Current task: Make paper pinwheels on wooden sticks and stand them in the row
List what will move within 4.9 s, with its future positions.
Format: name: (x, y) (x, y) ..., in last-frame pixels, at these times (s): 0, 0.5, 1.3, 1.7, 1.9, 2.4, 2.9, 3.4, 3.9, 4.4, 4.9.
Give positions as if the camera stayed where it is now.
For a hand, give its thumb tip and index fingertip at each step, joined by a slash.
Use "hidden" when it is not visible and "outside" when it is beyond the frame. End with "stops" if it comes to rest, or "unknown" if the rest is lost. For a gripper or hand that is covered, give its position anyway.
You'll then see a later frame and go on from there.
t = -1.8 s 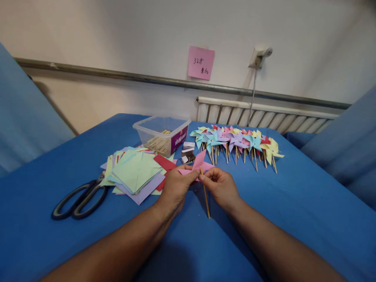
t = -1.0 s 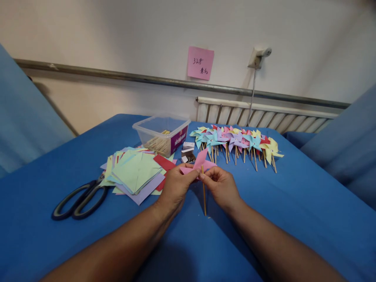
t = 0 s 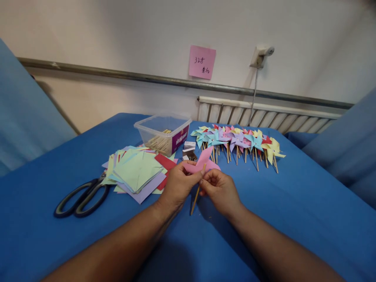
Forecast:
pink paper pinwheel on a wooden stick: (203, 166) (203, 167) (207, 172) (207, 171) (207, 171) (207, 171) (207, 172) (208, 171) (206, 171) (206, 171) (209, 172)
left hand: (206, 171)/(202, 169) (207, 172)/(205, 170) (212, 177)/(207, 177) (210, 177)/(205, 177) (210, 177)/(205, 178) (210, 177)/(205, 177) (211, 178)/(205, 177) (211, 176)/(205, 179) (210, 175)/(205, 177) (212, 176)/(209, 175) (214, 183)/(210, 179)
right hand: (198, 179)/(204, 184) (198, 181)/(204, 188) (209, 170)/(212, 164) (208, 170)/(212, 166) (208, 170)/(211, 169) (207, 170)/(211, 171) (209, 170)/(213, 171) (210, 169)/(213, 170) (210, 167)/(211, 169) (211, 166)/(212, 171) (214, 165)/(214, 170)

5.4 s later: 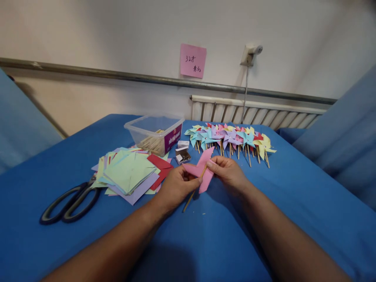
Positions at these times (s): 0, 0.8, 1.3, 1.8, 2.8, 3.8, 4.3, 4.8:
pink paper pinwheel on a wooden stick: (203, 170) (203, 173) (203, 173) (212, 164) (206, 157) (208, 160) (203, 165) (200, 168)
left hand: (206, 180)/(203, 174) (206, 179)/(203, 173) (206, 179)/(200, 177) (207, 177)/(202, 183) (203, 173)/(197, 174) (210, 181)/(201, 184) (194, 162)/(200, 169) (198, 167)/(198, 171)
right hand: (208, 164)/(208, 169) (204, 170)/(210, 176) (204, 172)/(206, 176) (217, 159)/(214, 159) (209, 158)/(214, 155) (209, 159)/(209, 157) (205, 164)/(203, 159) (202, 167)/(200, 163)

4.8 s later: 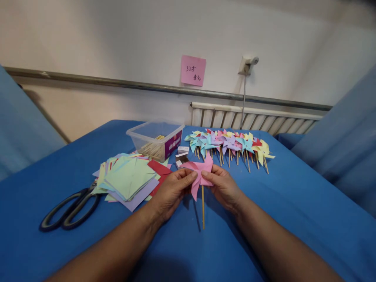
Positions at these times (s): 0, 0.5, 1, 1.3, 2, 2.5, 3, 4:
pink paper pinwheel on a wooden stick: (200, 174) (201, 175) (199, 176) (196, 182) (197, 176) (197, 177) (197, 181) (195, 176)
left hand: (198, 174)/(198, 177) (198, 175)/(199, 177) (189, 166)/(196, 169) (193, 171)/(192, 172) (197, 175)/(194, 174) (198, 176)/(197, 175) (200, 179)/(198, 179) (197, 175)/(193, 177)
right hand: (202, 173)/(200, 169) (202, 175)/(198, 170) (200, 177)/(197, 172) (195, 182)/(194, 176) (207, 166)/(198, 169) (204, 167)/(198, 171) (201, 172)/(203, 181) (197, 177)/(198, 175)

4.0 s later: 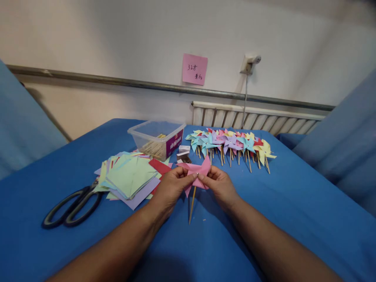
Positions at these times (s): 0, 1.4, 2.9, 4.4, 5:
pink paper pinwheel on a wooden stick: (197, 175) (198, 174) (191, 173) (184, 167) (185, 162)
left hand: (199, 174)/(194, 176) (200, 175)/(197, 175) (194, 172)/(190, 172) (188, 166)/(184, 169) (189, 163)/(185, 164)
right hand: (198, 176)/(199, 174) (199, 174)/(200, 173) (192, 185)/(198, 167) (182, 191)/(190, 191) (183, 189)/(192, 187)

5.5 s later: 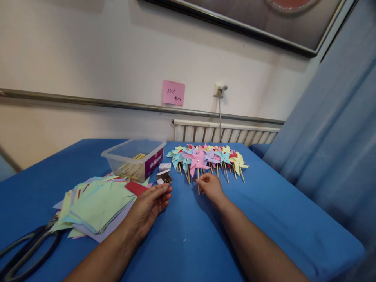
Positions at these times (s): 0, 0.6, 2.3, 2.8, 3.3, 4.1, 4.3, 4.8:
light green slit paper square: (100, 204) (100, 204) (100, 204) (99, 197) (99, 197) (99, 197) (100, 194) (112, 184)
left hand: (170, 188)/(169, 185) (176, 194)/(175, 191) (165, 200)/(167, 197) (129, 206)/(132, 195) unknown
right hand: (196, 180)/(199, 182) (204, 175)/(204, 178) (178, 201)/(180, 204) (170, 215)/(170, 217) (169, 224)/(168, 223) stops

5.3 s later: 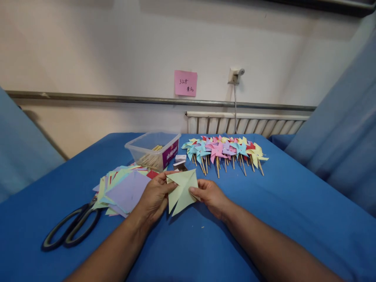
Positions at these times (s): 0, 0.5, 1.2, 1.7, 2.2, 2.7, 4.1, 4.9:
light green slit paper square: (183, 189) (190, 179) (189, 177) (185, 174) (188, 179) (188, 180) (184, 179) (183, 180)
left hand: (181, 185)/(177, 173) (188, 183)/(189, 181) (185, 180)/(187, 179) (180, 178)/(176, 180) (180, 178)/(176, 180) (182, 178)/(177, 183) (185, 181)/(184, 172) (186, 184)/(178, 166)
right hand: (190, 188)/(187, 186) (196, 180)/(200, 183) (195, 180)/(196, 189) (199, 175)/(201, 176) (202, 173)/(199, 172) (193, 181)/(197, 186) (194, 191)/(187, 183) (191, 188)/(193, 191)

